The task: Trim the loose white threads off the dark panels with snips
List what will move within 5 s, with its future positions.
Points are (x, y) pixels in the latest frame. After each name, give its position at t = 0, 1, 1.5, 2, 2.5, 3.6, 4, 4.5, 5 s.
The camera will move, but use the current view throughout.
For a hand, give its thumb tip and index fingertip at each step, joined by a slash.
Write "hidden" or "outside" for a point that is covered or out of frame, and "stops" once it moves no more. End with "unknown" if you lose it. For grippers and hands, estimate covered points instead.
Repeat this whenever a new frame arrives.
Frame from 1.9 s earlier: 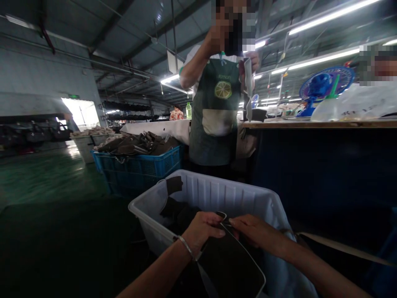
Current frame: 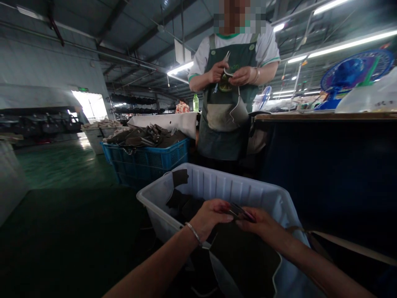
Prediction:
metal thread snips: (241, 213) (241, 230) (237, 224) (235, 221) (239, 221) (249, 212) (240, 230) (238, 231) (237, 232)
dark panel with white edging: (243, 257) (227, 267) (227, 262) (225, 264) (224, 251) (221, 251) (224, 262) stops
left hand: (234, 222)/(234, 210) (236, 248)/(237, 233) (235, 249)/(236, 228) (235, 247)/(237, 226) (221, 206)/(218, 197) (226, 230)/(230, 221) (234, 239)/(238, 223) (234, 245)/(235, 221) (236, 247)/(234, 216)
right hand: (237, 223)/(242, 226) (243, 222)/(247, 245) (237, 225)/(244, 240) (235, 223)/(239, 235) (232, 226)/(236, 233) (251, 207)/(251, 226) (240, 221)/(247, 246) (238, 222)/(246, 246) (236, 225)/(246, 249)

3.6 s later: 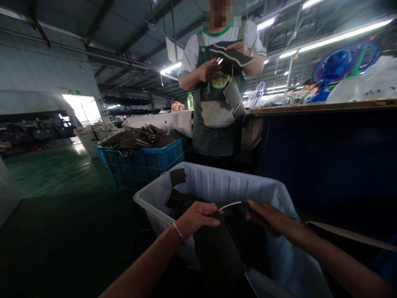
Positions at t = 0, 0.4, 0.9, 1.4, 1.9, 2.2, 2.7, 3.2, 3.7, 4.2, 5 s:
metal thread snips: (244, 207) (237, 225) (235, 226) (234, 227) (230, 222) (231, 223) (235, 224) (260, 194) (250, 212) (237, 217) (236, 216)
dark panel with white edging: (217, 248) (221, 259) (223, 259) (223, 260) (223, 259) (222, 257) (224, 251) (236, 198) (237, 220) hidden hidden
dark panel with white edging: hidden hidden hidden hidden hidden hidden hidden (259, 268) (230, 258) (236, 260) (237, 256)
left hand: (222, 227)/(226, 217) (230, 235)/(235, 219) (231, 241)/(231, 217) (233, 243)/(230, 212) (229, 241)/(231, 220) (229, 242)/(230, 222) (228, 222)/(225, 204) (257, 249)/(255, 243) (234, 233)/(236, 221) (240, 237)/(243, 229) (240, 236)/(239, 225)
right hand: (247, 202)/(248, 221) (236, 216)/(245, 241) (234, 217)/(243, 241) (233, 220)/(243, 244) (231, 217)/(235, 238) (229, 222)/(235, 237) (227, 234)/(231, 240) (250, 190)/(259, 206) (246, 205)/(250, 225) (236, 213)/(241, 233) (235, 212)/(238, 232)

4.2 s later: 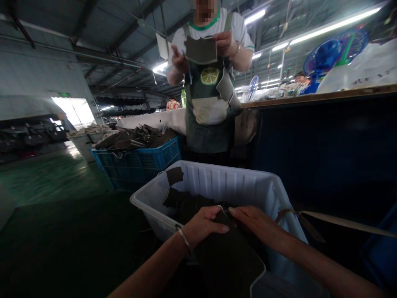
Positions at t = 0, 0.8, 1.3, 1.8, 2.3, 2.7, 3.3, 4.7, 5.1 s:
metal thread snips: (230, 213) (230, 212) (232, 212) (254, 189) (231, 208) (224, 212) (227, 213) hidden (252, 186)
dark panel with white edging: (230, 255) (231, 251) (231, 250) (222, 223) hidden hidden hidden hidden hidden
dark panel with white edging: hidden hidden hidden hidden hidden hidden (188, 268) (221, 243) (231, 195)
left hand: (232, 233)/(236, 224) (233, 231)/(233, 220) (235, 232)/(236, 217) (209, 199)/(209, 198) outside/(222, 290) (220, 295)/(225, 288) (197, 234)/(193, 235) (211, 202)/(215, 205) (204, 194)/(205, 192)
right hand: (229, 208)/(235, 227) (229, 208)/(232, 227) (230, 207)/(233, 224) (246, 190)/(248, 189) (225, 211)/(223, 218) (218, 215)/(220, 223) (218, 224)/(214, 224) unknown

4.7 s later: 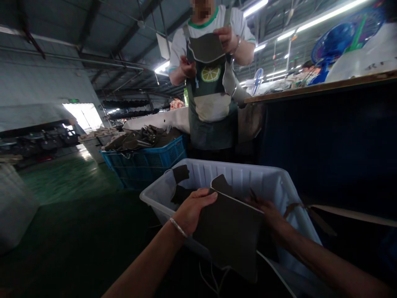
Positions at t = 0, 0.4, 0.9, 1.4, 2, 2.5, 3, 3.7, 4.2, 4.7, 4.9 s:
metal thread snips: hidden (257, 178) (268, 189) (252, 193) (232, 198) (234, 200) (245, 205) (256, 190) (247, 206) (235, 217) (232, 219)
dark panel with white edging: (228, 232) (237, 188) (252, 185) (240, 209) (226, 211) (227, 209) (229, 215) (233, 192) (234, 209) hidden hidden
dark panel with white edging: hidden (255, 266) (255, 266) (255, 266) (255, 266) (255, 266) (255, 266) (269, 260) (235, 244) (240, 246) (239, 248)
left hand: (217, 195)/(221, 197) (210, 188)/(211, 186) (233, 207)/(235, 204) (233, 203)/(227, 207) (234, 208)/(232, 209) (235, 208)/(237, 210) (234, 203)/(230, 196) (251, 233)/(250, 235) (232, 220)/(235, 222) (238, 227)/(243, 225) (237, 229)/(241, 223)

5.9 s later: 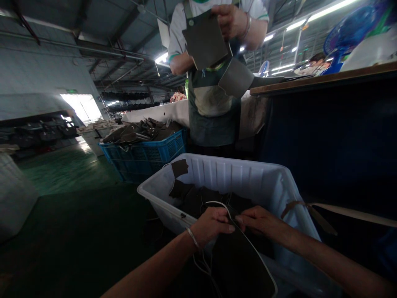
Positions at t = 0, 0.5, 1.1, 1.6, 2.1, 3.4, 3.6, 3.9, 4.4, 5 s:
metal thread snips: (238, 219) (237, 215) (254, 177) (257, 201) (238, 212) (236, 213) (236, 208) (242, 204) (268, 174) (249, 209)
dark panel with white edging: (241, 262) (245, 258) (275, 244) (268, 242) (260, 236) hidden hidden hidden hidden hidden
dark panel with white edging: hidden hidden hidden (211, 250) (215, 245) (222, 254) (230, 255) (248, 251) (281, 228) (250, 228)
dark panel with white edging: hidden hidden hidden hidden hidden hidden hidden hidden (223, 264) (219, 256)
left hand: (241, 233)/(246, 229) (234, 227)/(234, 213) (241, 268)/(249, 254) (233, 231)/(238, 224) (229, 221)/(230, 208) (231, 229)/(227, 207) (230, 223)/(225, 207) (232, 221)/(232, 210) (234, 253)/(249, 243) (235, 237)/(238, 233)
right hand: (235, 217)/(243, 232) (235, 218)/(242, 230) (249, 191)/(249, 191) (252, 204)/(256, 207) (237, 208)/(241, 231) (236, 209)/(238, 229) (234, 206)/(236, 224) (234, 218)/(239, 219) (262, 190)/(265, 190) (247, 203)/(249, 221)

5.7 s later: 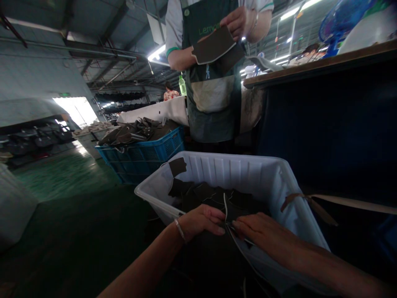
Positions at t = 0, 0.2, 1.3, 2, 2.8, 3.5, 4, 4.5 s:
metal thread snips: (231, 225) (228, 223) (228, 222) (236, 220) (238, 183) (243, 168) (258, 175) (262, 180)
dark panel with white edging: (241, 217) (238, 213) (236, 210) (222, 216) (209, 186) (220, 177) (214, 179) (212, 181)
dark panel with white edging: (214, 258) (214, 256) (212, 253) (206, 239) (205, 206) (217, 181) (211, 182) (209, 185)
dark panel with white edging: hidden hidden hidden hidden (241, 257) (244, 237) (246, 221) (241, 219)
left hand: (229, 236)/(239, 229) (228, 236)/(237, 225) (230, 234)/(236, 223) (221, 220)/(223, 194) (193, 191)/(187, 196) (240, 214)/(234, 215) (230, 209)/(231, 195) (214, 204)/(219, 200)
right hand: (235, 222)/(243, 243) (234, 223)/(240, 239) (228, 222)/(235, 236) (224, 236)/(224, 231) (224, 190)/(223, 189) (231, 166)/(241, 180) (246, 176)/(255, 187) (251, 183)/(256, 191)

